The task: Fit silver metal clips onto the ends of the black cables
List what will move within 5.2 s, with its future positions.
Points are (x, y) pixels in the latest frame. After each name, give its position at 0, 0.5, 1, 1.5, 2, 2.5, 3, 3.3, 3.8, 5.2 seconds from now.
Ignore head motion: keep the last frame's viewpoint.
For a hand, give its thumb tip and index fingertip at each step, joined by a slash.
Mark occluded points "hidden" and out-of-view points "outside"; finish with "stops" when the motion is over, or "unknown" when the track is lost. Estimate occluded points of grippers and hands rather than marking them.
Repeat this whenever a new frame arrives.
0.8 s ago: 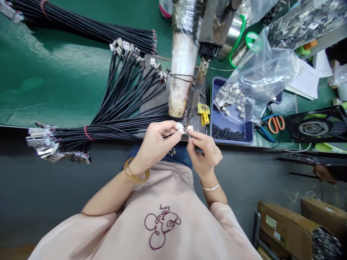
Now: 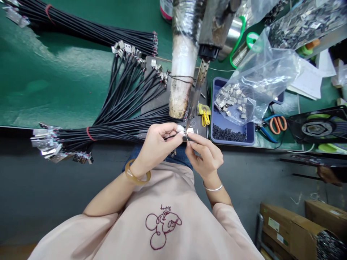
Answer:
right hand: (187, 143)/(186, 146) (191, 138)/(189, 139) (190, 137)/(189, 138) (190, 137)/(188, 138) (191, 139)/(189, 142) (190, 139)/(189, 142) stops

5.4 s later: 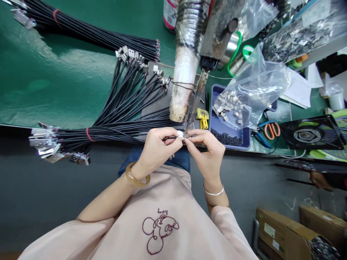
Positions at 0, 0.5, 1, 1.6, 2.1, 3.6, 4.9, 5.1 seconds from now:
silver metal clip: (187, 136) (188, 139) (186, 142) (188, 138) (187, 136) (188, 137) (185, 149) (188, 142)
left hand: (181, 139)/(180, 146) (181, 142)/(180, 148) (180, 143)/(177, 150) (182, 140)/(182, 148) (181, 138)/(184, 142) (182, 138)/(182, 146) (183, 150)/(178, 156) (178, 144)/(177, 149)
right hand: (187, 140)/(187, 144) (193, 142)/(191, 142) (187, 144)/(184, 145) (193, 144)/(192, 144) (190, 141)/(189, 143) (190, 143)/(188, 147) (193, 147)/(191, 148) (207, 146)/(207, 148)

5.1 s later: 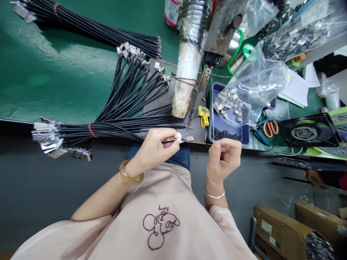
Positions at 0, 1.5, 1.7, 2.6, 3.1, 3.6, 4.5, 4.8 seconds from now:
silver metal clip: hidden hidden hidden hidden hidden hidden (226, 116) (224, 124)
small black plastic insert: hidden (216, 128) (192, 136) hidden hidden hidden hidden hidden
left hand: (180, 140)/(179, 145) (182, 137)/(181, 140) (183, 139)/(180, 142) (183, 138)/(183, 144) (184, 135)/(185, 137) (184, 134)/(183, 138) (176, 130)/(178, 131) (176, 132)/(176, 137)
right hand: (208, 142)/(208, 144) (215, 130)/(214, 131) (193, 136)/(191, 137) (210, 138)/(210, 136) (192, 138)/(192, 140) (190, 136)/(190, 140) (227, 117)/(229, 120) (223, 122)/(226, 127)

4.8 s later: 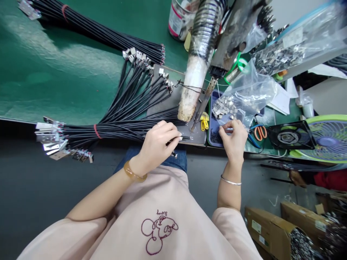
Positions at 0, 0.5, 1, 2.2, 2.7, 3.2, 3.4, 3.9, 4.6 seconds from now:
silver metal clip: (222, 129) (203, 140) (190, 138) (198, 135) (194, 132) (194, 132) (194, 132) (193, 135) (194, 135)
left hand: (181, 135)/(180, 140) (186, 141)/(187, 145) (187, 141)/(186, 146) (189, 140)/(188, 142) (189, 135)/(188, 139) (187, 135)/(187, 139) (188, 135)/(188, 141) stops
right hand: (221, 127)/(224, 131) (208, 140)/(209, 144) (192, 141)/(189, 142) (199, 143)/(199, 142) (193, 143)/(192, 146) (192, 143)/(191, 147) (192, 143)/(192, 146) (195, 140)/(193, 144) (195, 143)/(195, 145)

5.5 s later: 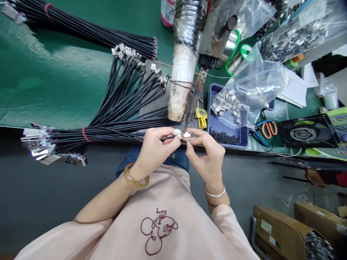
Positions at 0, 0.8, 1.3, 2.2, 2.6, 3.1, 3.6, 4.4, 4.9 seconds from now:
silver metal clip: (187, 134) (185, 137) (185, 137) (185, 150) (188, 147) (185, 135) (185, 135) (184, 144) (186, 141)
small black plastic insert: hidden hidden hidden hidden (213, 126) (189, 137) (186, 138) hidden hidden
left hand: (180, 138)/(183, 141) (181, 138)/(181, 140) (181, 138)/(180, 141) (176, 150)/(175, 155) (177, 149)/(177, 157) (178, 142)/(176, 144) (178, 142)/(176, 146) (178, 143)/(175, 151) (181, 140)/(179, 146)
right hand: (189, 143)/(188, 148) (187, 140)/(186, 144) (188, 143)/(187, 147) (215, 135)/(212, 139) (212, 127)/(213, 129) (191, 138)/(189, 140) (187, 138)/(184, 146) (186, 141)/(186, 143) (230, 151)/(229, 143)

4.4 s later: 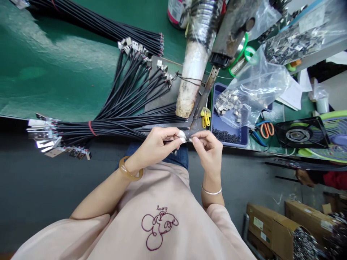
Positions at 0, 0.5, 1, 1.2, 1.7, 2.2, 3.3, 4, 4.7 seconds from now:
clear plastic bag of metal clips: (249, 90) (249, 90) (249, 90) (249, 90) (249, 90) (249, 90) (249, 90) (254, 96) (255, 100)
left hand: (184, 140)/(180, 147) (187, 136)/(185, 142) (188, 133)/(184, 138) (187, 132)/(183, 138) (187, 135)/(184, 141) (185, 136)/(184, 141) (185, 145)/(184, 150) (175, 135)/(179, 137) (175, 133)/(179, 134)
right hand: (192, 137)/(191, 140) (236, 148)/(234, 140) (194, 137)/(193, 139) (193, 135)/(193, 137) (196, 137)/(196, 138) (212, 145)/(214, 140) (215, 135)/(217, 137) (288, 76)/(290, 86) (297, 96)/(293, 105)

